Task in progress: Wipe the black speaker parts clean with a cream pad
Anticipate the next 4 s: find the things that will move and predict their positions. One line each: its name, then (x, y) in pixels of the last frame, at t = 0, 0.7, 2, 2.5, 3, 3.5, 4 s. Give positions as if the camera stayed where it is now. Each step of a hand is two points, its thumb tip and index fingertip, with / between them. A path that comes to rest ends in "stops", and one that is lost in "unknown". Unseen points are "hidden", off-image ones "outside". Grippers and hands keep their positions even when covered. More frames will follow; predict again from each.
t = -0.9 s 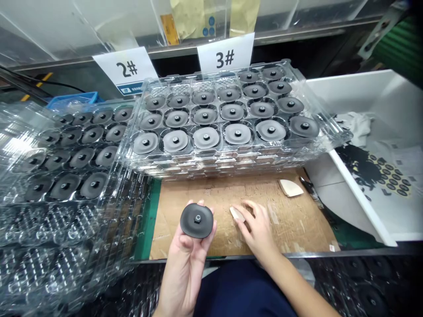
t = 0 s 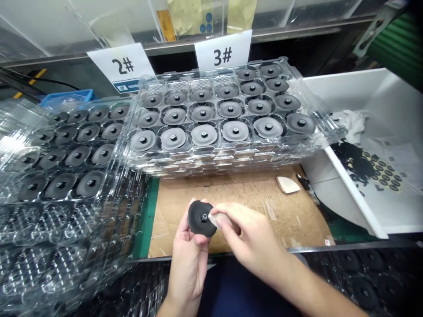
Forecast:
black speaker part: (202, 218) (199, 217) (200, 217) (207, 220) (206, 247) (246, 259) (242, 278)
cream wedge pad: (215, 219) (217, 222) (229, 252) (227, 227) (244, 211) stops
left hand: (203, 229)/(195, 202) (200, 225)/(191, 200) (196, 227)/(192, 200) (201, 229)/(200, 200) (178, 261)/(206, 217) (251, 290)/(228, 223) outside/(230, 220)
right hand: (219, 230)/(207, 226) (223, 217)/(213, 214) (230, 247)/(218, 250) (232, 235)/(219, 221) (247, 214)/(241, 205) (268, 242)/(262, 231) (260, 299)/(254, 287)

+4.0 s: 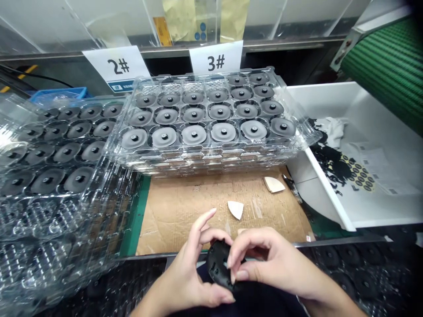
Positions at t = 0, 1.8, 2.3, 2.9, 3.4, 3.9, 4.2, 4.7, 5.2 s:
black speaker part: hidden outside outside (418, 61) (215, 250) outside outside outside (185, 232)
right hand: (236, 282)/(231, 272) outside (377, 221)/(377, 202) (421, 46)/outside (204, 274)/(194, 235) unknown

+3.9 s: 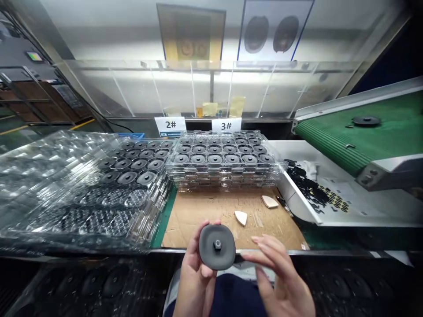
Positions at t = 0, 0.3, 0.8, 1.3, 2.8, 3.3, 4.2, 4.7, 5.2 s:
black speaker part: (217, 247) (225, 309) (218, 273) (206, 219) hidden hidden (217, 205) (217, 205) (219, 202)
cream wedge pad: (241, 217) (241, 217) (241, 217) (236, 214) (215, 192) (211, 183) (230, 217) (216, 183) (225, 190)
left hand: (214, 264)/(206, 224) outside/(207, 282) (189, 299)/(214, 247) (194, 209)/(198, 203) unknown
right hand: (261, 267)/(259, 246) outside (273, 287)/(261, 279) (236, 223)/(230, 213) (220, 189)/(214, 186) (215, 180)/(210, 184) (232, 208)/(227, 206) (222, 185)/(215, 183) (229, 186)/(222, 183)

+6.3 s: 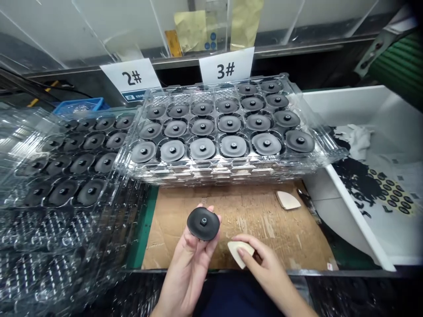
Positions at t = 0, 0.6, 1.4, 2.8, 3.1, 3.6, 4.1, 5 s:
black speaker part: (203, 224) (202, 250) (199, 257) (198, 274) (197, 277) (206, 279) (202, 275) (188, 269)
cream wedge pad: (240, 253) (193, 259) outside (227, 281) (225, 268) (227, 255) (227, 261) (215, 241)
left hand: (189, 229)/(199, 211) (196, 277)/(198, 228) (189, 268)/(193, 222) (187, 277)/(198, 237) (178, 280)/(193, 240) (188, 288)/(207, 246) (180, 289)/(200, 240) (181, 291)/(179, 238)
right hand: (243, 247)/(235, 240) (215, 285)/(194, 274) (240, 302)/(227, 312) (238, 285)/(218, 276) (237, 282)/(216, 277) (236, 276)/(217, 272) (239, 282)/(219, 275) (228, 273)/(205, 261)

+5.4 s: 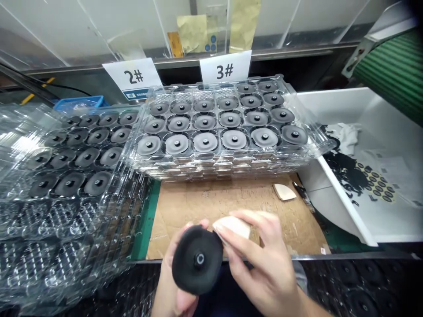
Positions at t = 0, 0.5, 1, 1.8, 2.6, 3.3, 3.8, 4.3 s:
black speaker part: (198, 260) (197, 246) (190, 248) (196, 243) (207, 237) (204, 227) (214, 253) hidden
cream wedge pad: (232, 228) (223, 257) (212, 267) (206, 232) (216, 224) (186, 235) (238, 254) (190, 244)
left hand: (197, 281)/(189, 226) (198, 269)/(188, 221) (196, 271)/(179, 225) (198, 256)/(190, 220) (193, 234)/(202, 212) (205, 240)/(208, 220) (219, 258)/(215, 223) unknown
right hand: (235, 234)/(220, 221) (230, 261)/(212, 253) (224, 259)/(206, 254) (207, 257)/(189, 245) (224, 233)/(213, 220) (208, 255)/(189, 241) (237, 259)/(218, 253) (218, 243)/(198, 244)

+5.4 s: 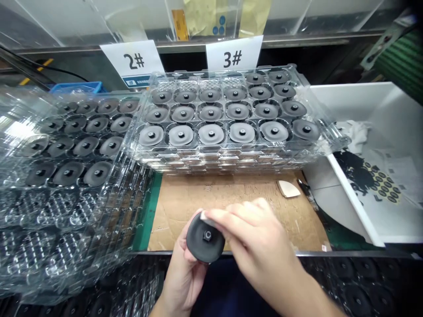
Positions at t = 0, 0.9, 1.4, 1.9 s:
black speaker part: (206, 238) (200, 230) (213, 253) hidden
cream wedge pad: (206, 217) (183, 242) (233, 270) (175, 280)
left hand: (202, 243)/(200, 212) (194, 244)/(195, 213) (209, 261)/(205, 223) unknown
right hand: (218, 224)/(201, 218) (220, 261)/(199, 245) (235, 268)/(215, 264) (192, 274)/(181, 270)

